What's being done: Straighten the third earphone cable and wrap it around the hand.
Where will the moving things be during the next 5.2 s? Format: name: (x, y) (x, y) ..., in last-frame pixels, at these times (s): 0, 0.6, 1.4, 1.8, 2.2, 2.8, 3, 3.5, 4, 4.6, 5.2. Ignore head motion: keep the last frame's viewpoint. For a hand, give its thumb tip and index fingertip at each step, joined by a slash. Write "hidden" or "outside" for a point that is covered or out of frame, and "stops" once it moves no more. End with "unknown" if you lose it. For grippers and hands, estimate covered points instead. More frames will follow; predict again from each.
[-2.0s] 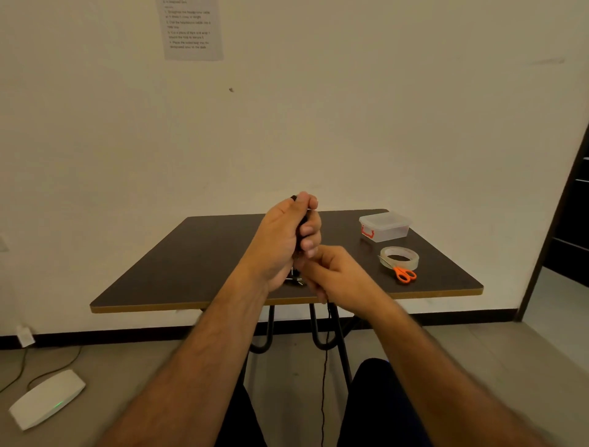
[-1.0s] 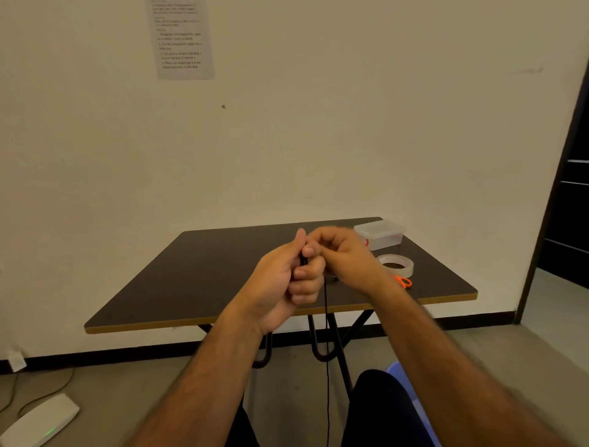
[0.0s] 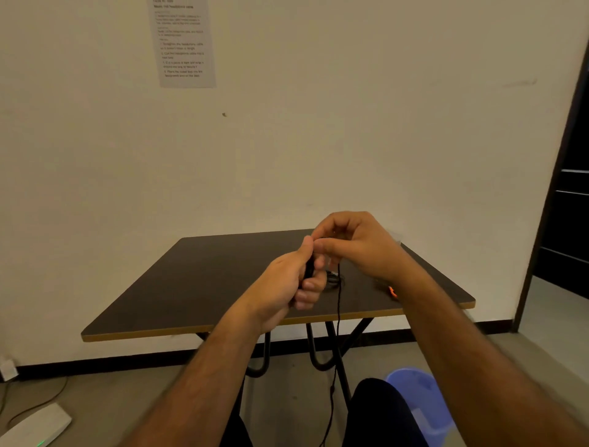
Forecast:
black earphone cable: (310, 267) (294, 249) (316, 265) (304, 244) (290, 253) (321, 287) (327, 284) (308, 252) (311, 305) (318, 280) (296, 272)
left hand: (312, 236)/(319, 271) (290, 208)/(316, 229) (303, 215)/(327, 272) (279, 194)/(323, 231) (288, 209)/(313, 239) (321, 236)/(342, 294) (322, 232)/(344, 288) (301, 209)/(331, 238) (324, 261)/(327, 317) (319, 235)/(331, 272) (282, 228)/(296, 254)
right hand: (314, 244)/(312, 242) (297, 295)/(288, 305) (317, 236)/(315, 234) (302, 275)/(301, 287) (302, 316)/(289, 292) (331, 259)/(328, 248) (334, 253)/(332, 248) (306, 302)/(293, 305) (330, 295)/(322, 293) (323, 275)/(316, 284) (312, 290)/(302, 274)

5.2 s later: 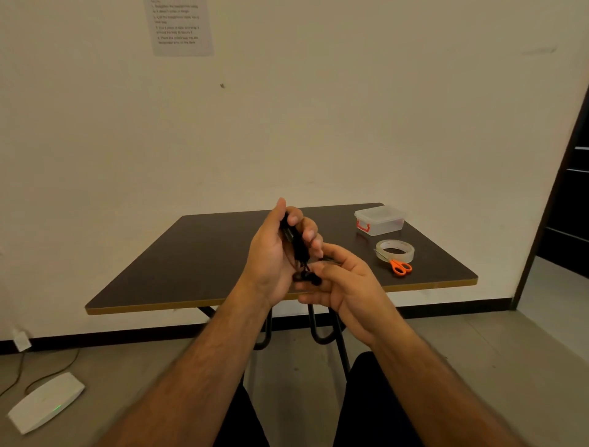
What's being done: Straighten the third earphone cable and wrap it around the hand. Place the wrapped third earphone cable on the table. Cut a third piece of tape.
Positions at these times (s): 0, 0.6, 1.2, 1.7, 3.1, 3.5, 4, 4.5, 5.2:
black earphone cable: (297, 245) (290, 248) (287, 255) (278, 261) (245, 270) stops
left hand: (283, 199)/(297, 227) (278, 203)/(295, 228) (286, 206)/(283, 255) (271, 211)/(270, 254) (239, 261)/(236, 266) (241, 261)/(237, 268) (235, 253)/(230, 266) (287, 231)/(285, 234) (380, 261)/(370, 249)
right hand: (313, 264)/(303, 248) (299, 266)/(309, 252) (304, 250)/(296, 259) (287, 251)/(280, 259) (248, 260)/(255, 260) (250, 262)/(258, 261) (254, 249)/(258, 254) (302, 234)/(301, 235) (396, 264)/(398, 257)

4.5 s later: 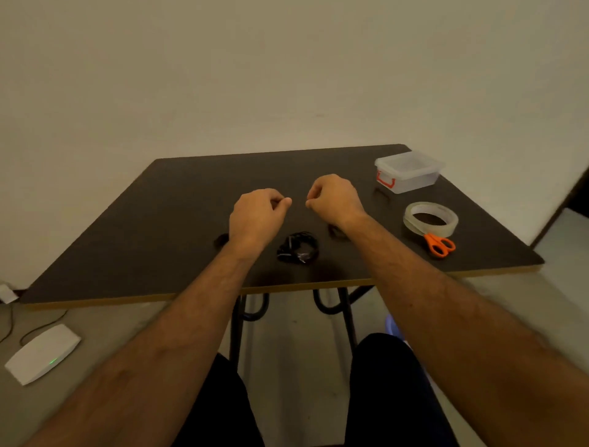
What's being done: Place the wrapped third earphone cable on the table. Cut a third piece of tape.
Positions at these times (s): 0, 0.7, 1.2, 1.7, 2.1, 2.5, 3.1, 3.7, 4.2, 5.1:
orange-handled scissors: (434, 241) (430, 236) (430, 239) (451, 218) (443, 217) (446, 225) (439, 217) (445, 224) (442, 228) (445, 263)
roll of clear tape: (431, 218) (431, 218) (431, 218) (431, 218) (431, 220) (434, 225) (435, 223) (436, 233) (443, 233) (475, 238)
left hand: (289, 197)/(285, 199) (410, 234)/(397, 214) (407, 223)/(408, 222) (414, 224)/(410, 220) (410, 222)/(409, 220) (408, 223)/(409, 222) (400, 236)/(399, 236) (382, 238)/(388, 238) (392, 242)/(395, 242) (392, 234)/(396, 240)
right hand: (309, 199)/(307, 199) (434, 240)/(438, 231) (435, 245)/(437, 233) (445, 228)/(448, 214) (446, 226)/(448, 211) (447, 236)/(446, 220) (434, 221)/(450, 213) (439, 233)/(445, 224) (437, 236)/(447, 223) (439, 246)/(425, 270)

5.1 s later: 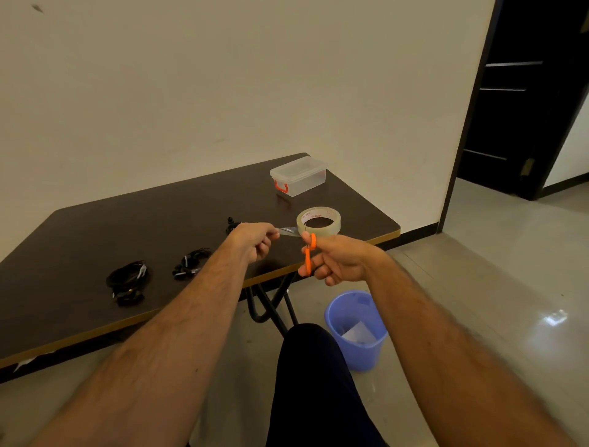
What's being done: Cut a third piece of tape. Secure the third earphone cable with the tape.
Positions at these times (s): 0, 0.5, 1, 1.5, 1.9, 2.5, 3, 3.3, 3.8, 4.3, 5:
orange-handled scissors: (308, 247) (297, 244) (299, 242) (312, 241) (315, 237) (312, 240) (314, 237) (309, 241) stops
roll of clear tape: (318, 221) (318, 221) (318, 221) (318, 221) (307, 221) stops
piece of clear tape: hidden hidden (283, 231) (281, 232) (283, 229) (283, 226) (282, 227) (279, 228) (273, 224) (174, 227) (138, 237)
left hand: (275, 233)/(279, 237) (278, 231)/(282, 232) (273, 237)/(276, 241) (266, 233)/(269, 233) (273, 228)/(275, 228) (272, 230)/(273, 229) (271, 230)/(272, 229) (268, 231)/(269, 230) (262, 226)/(264, 226) (161, 235)/(165, 238) (138, 280)/(123, 279)
right hand: (302, 234)/(301, 256) (288, 230)/(287, 253) (289, 239)/(293, 251) (304, 243)/(317, 230) (309, 228)/(313, 213) (308, 239)/(317, 222) (311, 238)/(319, 229) (305, 236)/(312, 225) (274, 212)/(281, 217) (180, 217)/(184, 223) (147, 228)/(148, 235)

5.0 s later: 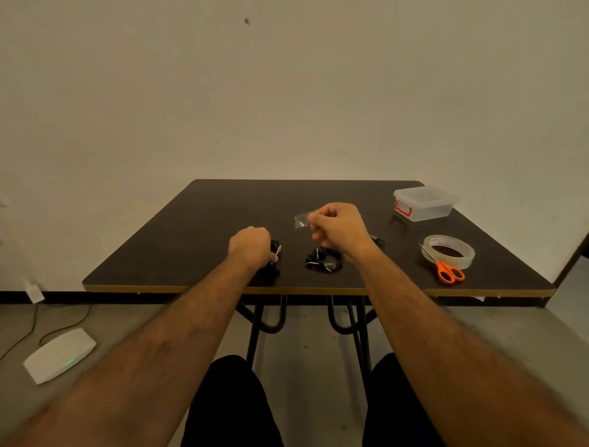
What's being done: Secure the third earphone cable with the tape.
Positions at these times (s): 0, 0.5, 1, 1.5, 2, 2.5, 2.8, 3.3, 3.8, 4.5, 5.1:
black earphone cable: (271, 258) (267, 260) (267, 260) (265, 260) (265, 264) (296, 243) (318, 225) (325, 223) (337, 218) (344, 220) (344, 223)
piece of clear tape: (303, 220) (300, 224) (300, 227) (301, 225) (291, 207) (293, 186) (307, 171) (313, 167) (313, 161) (340, 191) (339, 190)
left hand: (277, 257)/(263, 252) (272, 260)/(262, 253) (271, 263)/(265, 254) (270, 258)/(266, 258) (274, 260)/(270, 264) (303, 231)/(304, 237) (322, 203)/(330, 217) (311, 206)/(325, 226) (313, 198)/(330, 216) (324, 193)/(339, 211) (329, 191)/(343, 212)
right hand: (312, 215)/(312, 221) (310, 219)/(310, 224) (310, 222)/(309, 226) (311, 220)/(310, 223) (294, 219)/(296, 207) (306, 180)/(304, 184) (315, 152)/(315, 158) (322, 148)/(325, 155) (327, 137)/(325, 152) (343, 198)/(349, 192) (339, 196)/(346, 187)

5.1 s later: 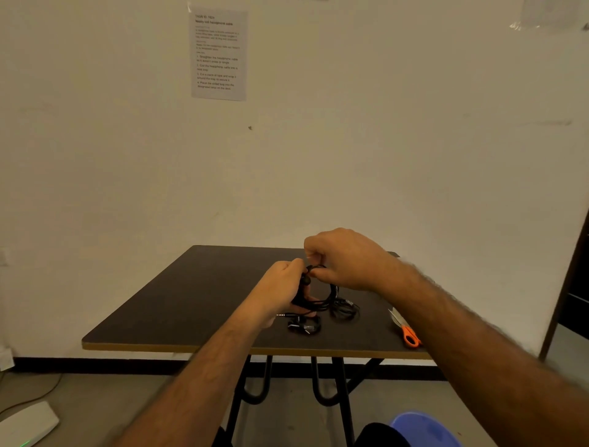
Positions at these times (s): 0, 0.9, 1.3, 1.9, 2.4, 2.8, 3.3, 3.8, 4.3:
piece of clear tape: (308, 264) (319, 274) (326, 275) (325, 269) (321, 273) (315, 272) (315, 272) hidden hidden
left hand: (302, 264)/(311, 281) (309, 273)/(320, 287) (320, 273)/(326, 282) (320, 264)/(322, 272) (319, 269)/(322, 272) (312, 268)/(315, 277) (307, 267)/(315, 282) (305, 266)/(312, 275) (314, 276)/(315, 291)
right hand: (309, 268)/(313, 262) (311, 284)/(318, 271) (323, 262)/(327, 280) (324, 269)/(321, 286) (318, 273)/(323, 292) (319, 284)/(309, 266) (319, 282)/(309, 264) (308, 277)/(308, 271) (320, 272)/(321, 278)

